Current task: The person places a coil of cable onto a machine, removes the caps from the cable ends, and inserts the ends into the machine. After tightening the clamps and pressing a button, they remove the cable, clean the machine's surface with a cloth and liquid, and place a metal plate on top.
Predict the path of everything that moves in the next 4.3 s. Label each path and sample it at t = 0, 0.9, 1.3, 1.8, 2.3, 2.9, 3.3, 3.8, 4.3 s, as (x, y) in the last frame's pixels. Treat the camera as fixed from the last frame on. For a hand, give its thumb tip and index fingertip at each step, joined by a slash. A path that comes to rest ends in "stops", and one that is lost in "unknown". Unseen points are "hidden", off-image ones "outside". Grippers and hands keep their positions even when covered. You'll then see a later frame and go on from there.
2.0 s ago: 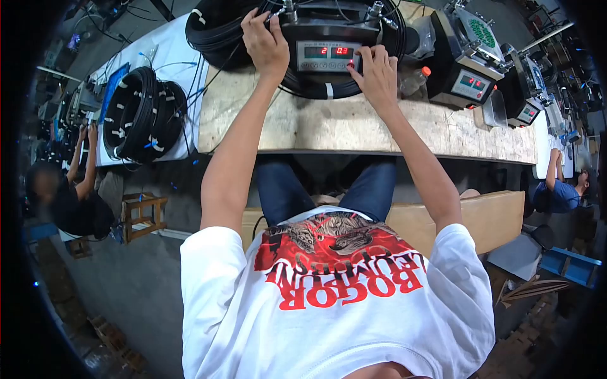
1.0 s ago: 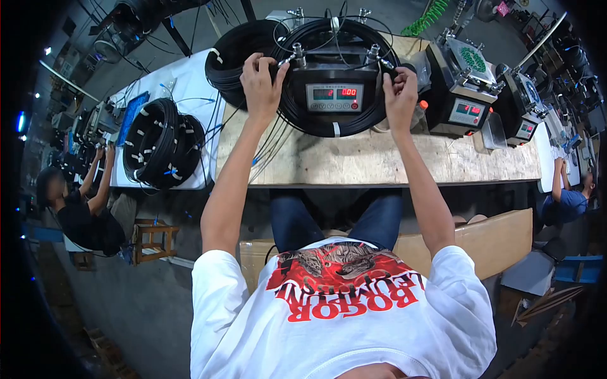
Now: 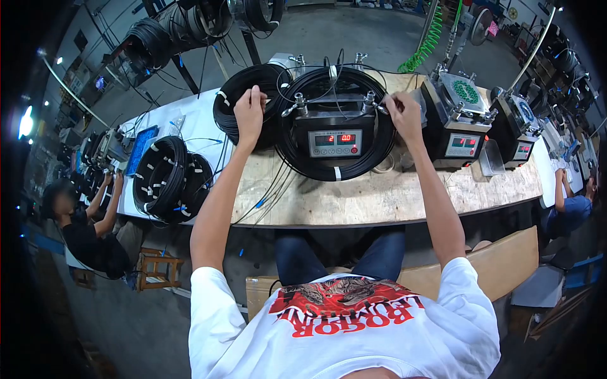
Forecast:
left hand: (257, 87)/(265, 99) (288, 61)/(292, 65) (306, 71)/(310, 57) (307, 59)/(296, 54) (300, 63)/(300, 50) (303, 63)/(304, 48) (297, 54)/(298, 55) (301, 51)/(305, 54) (299, 59)/(296, 49)
right hand: (388, 97)/(391, 99) (360, 54)/(362, 55) (354, 51)/(357, 57) (357, 52)/(364, 53) (363, 49)/(361, 45) (354, 55)/(357, 47) (360, 51)/(360, 47) (362, 56)/(362, 48) (365, 55)/(365, 50)

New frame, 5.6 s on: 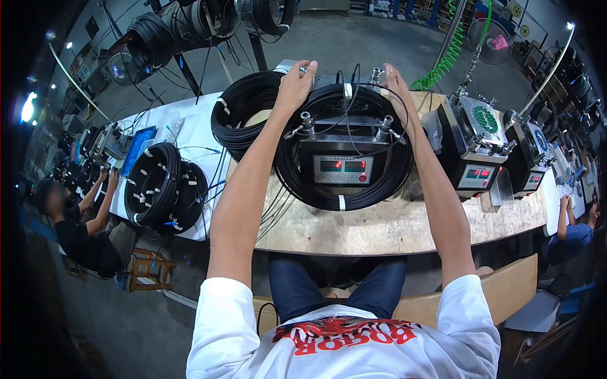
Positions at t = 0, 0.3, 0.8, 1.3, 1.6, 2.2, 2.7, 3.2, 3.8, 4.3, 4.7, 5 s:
left hand: (315, 64)/(307, 65) (316, 64)/(303, 57) (316, 66)/(301, 55) (298, 65)/(304, 60) (303, 65)/(309, 57) (304, 61)/(306, 67) (311, 69)/(303, 68) (303, 63)/(309, 73) (310, 66)/(304, 69) (307, 64)/(304, 73) (305, 64)/(306, 71) (301, 62)/(304, 79)
right hand: (389, 67)/(380, 69) (386, 69)/(383, 72) (388, 68)/(385, 66) (391, 66)/(385, 65) (395, 65)/(385, 62) (396, 66)/(383, 70) (389, 68)/(381, 74) (395, 68)/(383, 83) (393, 70)/(382, 82) stops

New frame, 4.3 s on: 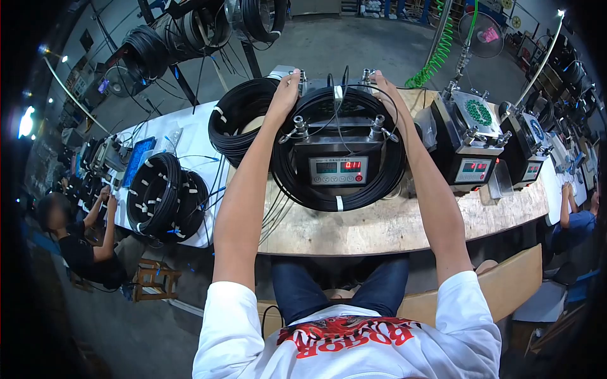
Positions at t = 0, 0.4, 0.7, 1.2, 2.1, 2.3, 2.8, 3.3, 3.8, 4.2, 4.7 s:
left hand: (297, 69)/(296, 78) (296, 69)/(298, 76) (291, 67)/(297, 84) (291, 69)/(296, 78) (279, 69)/(300, 82) (281, 68)/(303, 82) (275, 69)/(301, 85) (277, 67)/(296, 78) (278, 67)/(296, 76) (279, 68)/(300, 78) (284, 66)/(304, 77)
right hand: (380, 69)/(370, 78) (385, 69)/(372, 80) (383, 72)/(367, 81) (376, 73)/(367, 80) (385, 70)/(366, 80) (390, 70)/(369, 79) (390, 71)/(369, 82) (393, 70)/(379, 76) stops

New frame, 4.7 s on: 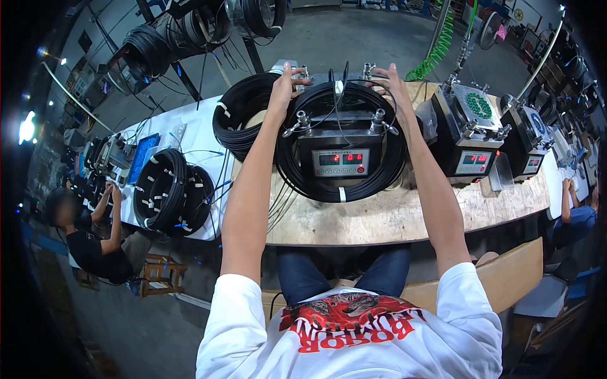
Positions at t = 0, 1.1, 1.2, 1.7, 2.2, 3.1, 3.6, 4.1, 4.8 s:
right hand: (393, 63)/(373, 71) (389, 63)/(384, 64) (389, 64)/(383, 66) (385, 66)/(382, 66) (383, 67)/(384, 67) (380, 68)/(377, 67) stops

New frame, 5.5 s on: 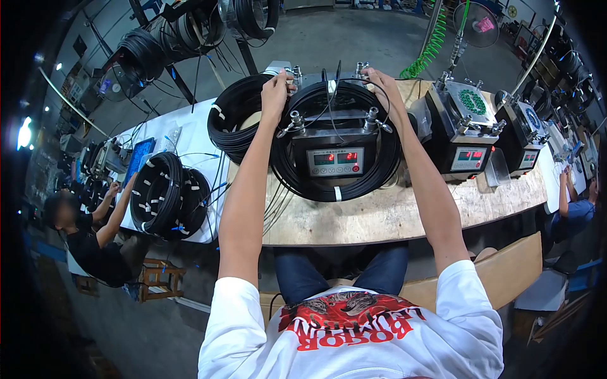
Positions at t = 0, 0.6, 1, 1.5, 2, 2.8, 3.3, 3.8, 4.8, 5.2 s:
left hand: (283, 69)/(295, 80) (275, 63)/(293, 72) (280, 64)/(289, 69) (285, 66)/(290, 66) (283, 65)/(293, 71) stops
right hand: (371, 69)/(362, 74) (378, 64)/(366, 66) (376, 65)/(367, 68) (379, 65)/(369, 65) (375, 66)/(366, 67) (372, 68)/(364, 67) (371, 69)/(364, 69) (374, 67)/(368, 63) stops

